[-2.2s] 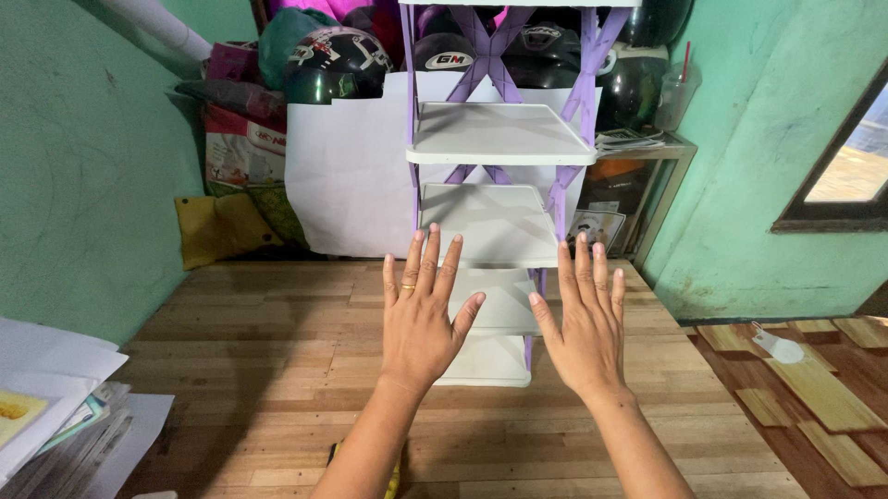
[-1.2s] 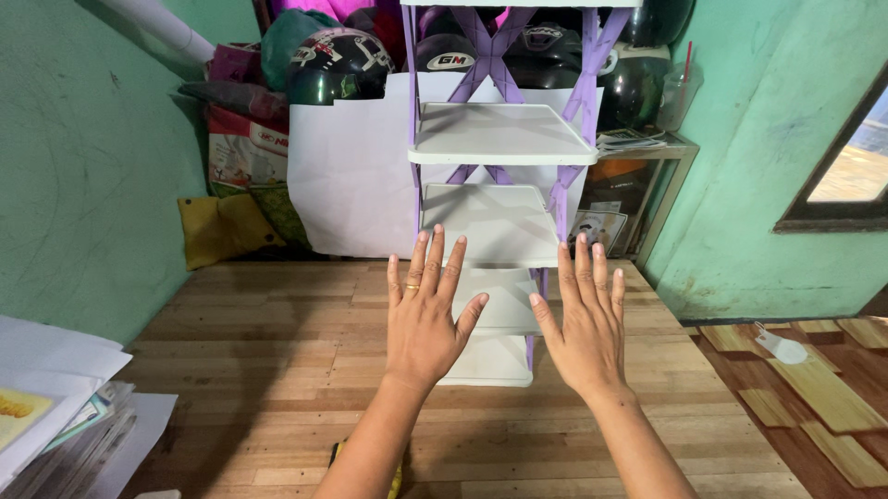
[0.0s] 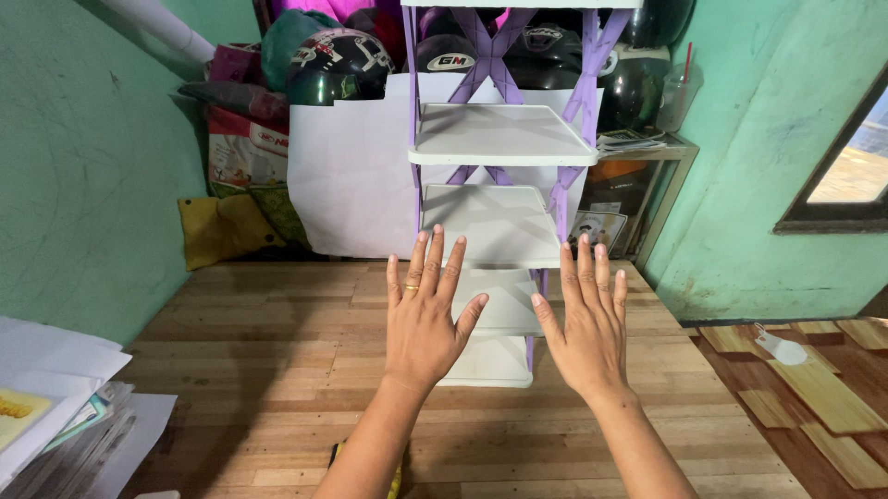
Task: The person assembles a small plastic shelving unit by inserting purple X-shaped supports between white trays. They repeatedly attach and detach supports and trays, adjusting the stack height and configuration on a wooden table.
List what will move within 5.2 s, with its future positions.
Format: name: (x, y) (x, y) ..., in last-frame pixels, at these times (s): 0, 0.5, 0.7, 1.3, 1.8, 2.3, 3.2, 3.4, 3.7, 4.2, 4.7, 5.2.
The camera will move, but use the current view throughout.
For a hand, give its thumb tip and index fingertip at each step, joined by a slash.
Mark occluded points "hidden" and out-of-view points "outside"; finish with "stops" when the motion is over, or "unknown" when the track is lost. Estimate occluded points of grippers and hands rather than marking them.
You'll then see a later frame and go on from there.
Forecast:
white and purple plastic shelving unit: (495, 195) (495, 195) (495, 195) (495, 195) (495, 195) (495, 195) (487, 198) (489, 200) (485, 200) (482, 206) (474, 213) (473, 208)
left hand: (487, 295)/(458, 237) (482, 288)/(461, 223) (475, 251)/(458, 181) (481, 205)/(457, 138) (468, 236)/(451, 149) (462, 242)/(453, 150) (431, 211)/(448, 161) (442, 193)/(452, 167) (437, 182)/(444, 158) (420, 174)/(435, 159) (404, 187)/(418, 158) (533, 230)/(508, 174)
right hand: (535, 297)/(567, 244) (542, 300)/(577, 246) (550, 301)/(585, 246) (521, 220)/(550, 158) (519, 204)/(535, 150) (512, 209)/(536, 152) (550, 192)/(544, 157) (551, 189)/(547, 162) (553, 189)/(543, 163) (537, 192)/(527, 173) (493, 217)/(495, 181) (593, 146)/(606, 124)

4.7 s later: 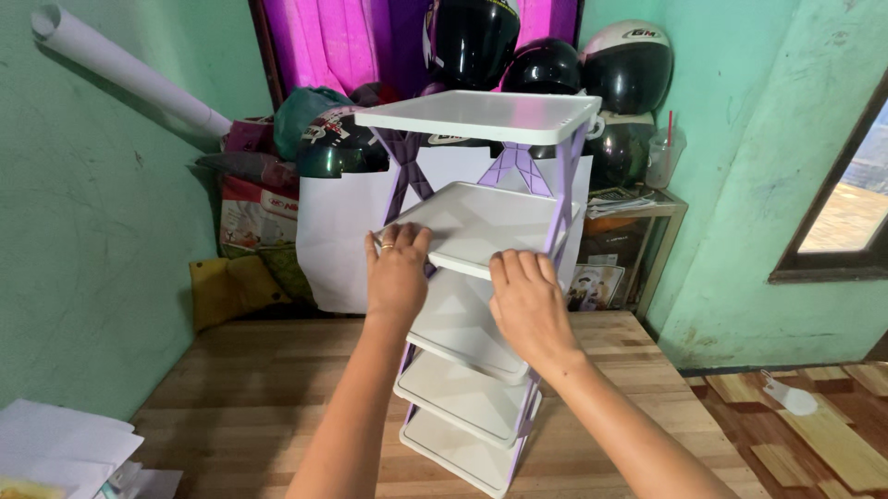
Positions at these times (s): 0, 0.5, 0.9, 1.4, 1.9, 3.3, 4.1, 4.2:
white and purple plastic shelving unit: (477, 284) (476, 281) (473, 284) (491, 281) (505, 284) (499, 296) (508, 305) (507, 302)
left hand: (413, 258)/(425, 231) (532, 303)/(508, 249) (540, 281)/(531, 260) (516, 281)/(510, 260) (461, 276)/(462, 262) (436, 277)/(430, 270) (432, 129)/(471, 146) (432, 127)/(469, 140)
right hand: (495, 292)/(496, 259) (584, 226)/(595, 204) (577, 204)/(564, 196) (560, 227)/(577, 199) (535, 239)/(553, 220) (506, 268)/(527, 242) (581, 110)/(529, 133) (578, 109)/(527, 133)

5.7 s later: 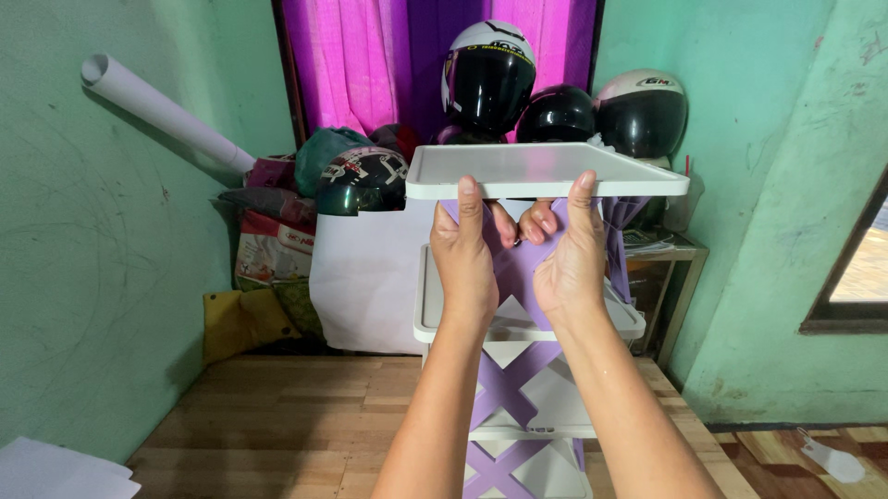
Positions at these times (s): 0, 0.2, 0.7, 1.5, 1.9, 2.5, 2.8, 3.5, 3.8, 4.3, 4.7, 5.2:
left hand: (464, 181)/(484, 197) (463, 180)/(484, 195) (465, 177)/(483, 199) (432, 187)/(477, 187) (433, 182)/(473, 190) (429, 180)/(467, 191) (435, 167)/(469, 183) (447, 205)/(469, 213) (494, 250)/(482, 244) (484, 316)/(469, 278) (486, 315)/(472, 277) (432, 290)/(418, 249)
right hand: (597, 173)/(548, 188) (596, 173)/(547, 184) (594, 172)/(547, 185) (597, 173)/(556, 185) (593, 173)/(545, 192) (595, 172)/(548, 211) (605, 177)/(544, 186) (642, 196)/(556, 209) (624, 206)/(540, 207) (614, 278)/(613, 258) (609, 300)/(602, 268) (596, 326)/(603, 286)

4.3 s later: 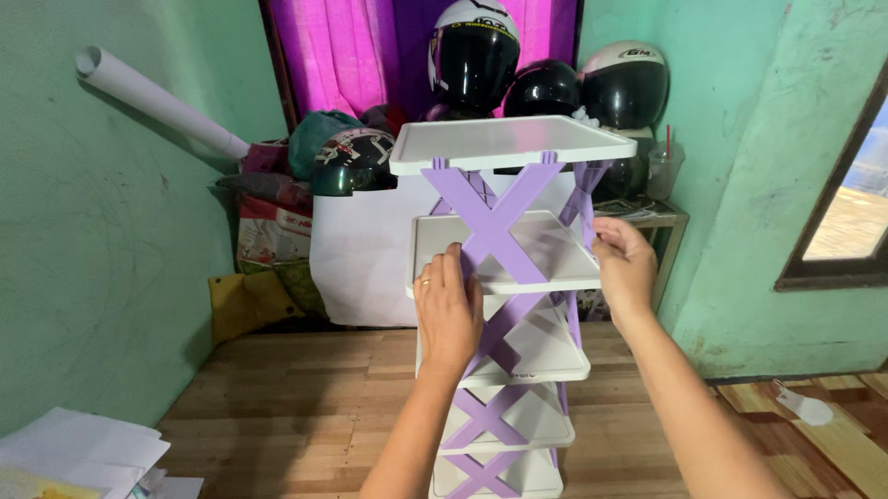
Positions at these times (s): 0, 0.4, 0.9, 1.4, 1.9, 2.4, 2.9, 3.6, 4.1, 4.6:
white and purple plastic shelving unit: (504, 312) (510, 312) (499, 310) (497, 314) (492, 310) (505, 307) (507, 316) (508, 305) (505, 292) (507, 290)
left hand: (472, 278)/(457, 244) (474, 277)/(460, 242) (424, 259)/(410, 221) (553, 295)/(541, 253) (554, 308)/(552, 272) (477, 306)/(506, 274) (440, 291)/(460, 282) (453, 188)/(464, 179) (464, 141)/(492, 152) (466, 144)/(482, 156)
right hand: (592, 240)/(591, 222) (589, 261)/(583, 233) (575, 283)/(582, 248) (608, 241)/(604, 221) (602, 237)/(591, 223) (571, 254)/(581, 237) (534, 289)/(555, 257) (592, 175)/(570, 171) (579, 139)/(552, 163) (578, 134)/(552, 159)

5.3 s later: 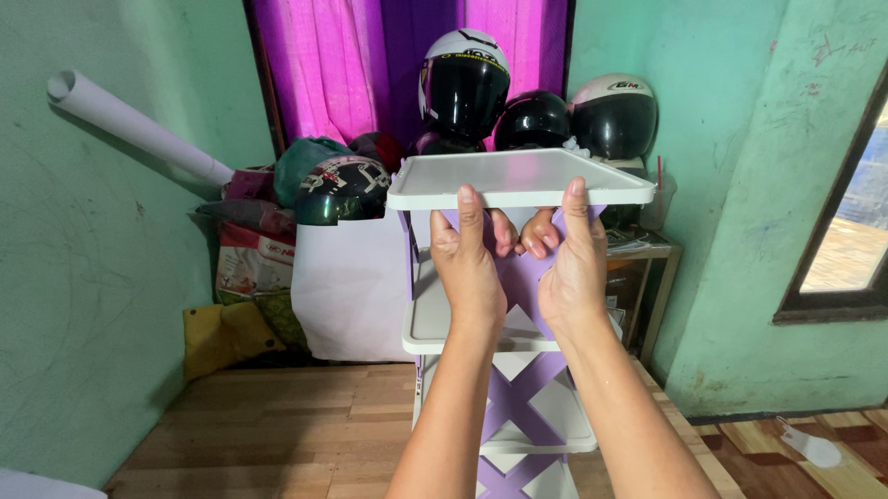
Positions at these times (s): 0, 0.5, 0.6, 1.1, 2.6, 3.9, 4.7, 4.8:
left hand: (462, 187)/(477, 205) (405, 213)/(479, 206) (404, 206)/(487, 209) (398, 204)/(494, 223) stops
right hand: (582, 181)/(548, 203) (649, 199)/(551, 210) (647, 194)/(552, 215) (659, 188)/(563, 227) (657, 188)/(562, 229) (650, 186)/(559, 227) (657, 184)/(562, 228) (658, 185)/(562, 228)

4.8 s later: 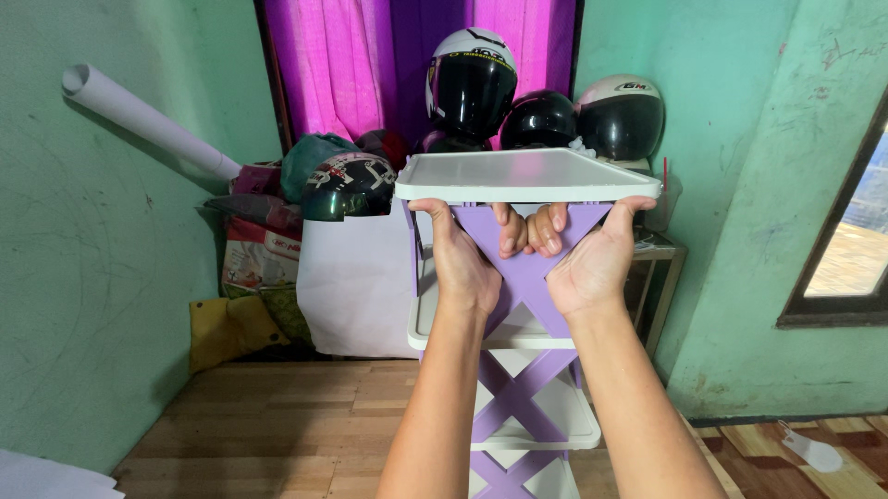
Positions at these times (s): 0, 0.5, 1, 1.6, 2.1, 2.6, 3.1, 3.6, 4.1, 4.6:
white and purple plastic shelving unit: (513, 348) (513, 347) (513, 347) (512, 348) (512, 345) (513, 349) (507, 372) (504, 372) (499, 369) (505, 372)
left hand: (405, 194)/(500, 223) (404, 194)/(498, 224) (403, 192)/(498, 226) (401, 191)/(495, 225) (402, 190)/(495, 228) (405, 200)/(498, 220) (494, 237)/(506, 224) (541, 326)/(482, 285) (563, 329)/(465, 273) (502, 325)/(432, 256)
right hand: (665, 187)/(569, 227) (661, 186)/(569, 227) (661, 186)/(568, 228) (660, 187)/(568, 229) (666, 185)/(570, 227) (661, 195)/(565, 223) (636, 213)/(551, 216) (582, 309)/(572, 303) (564, 327)/(560, 317) (522, 348)/(529, 342)

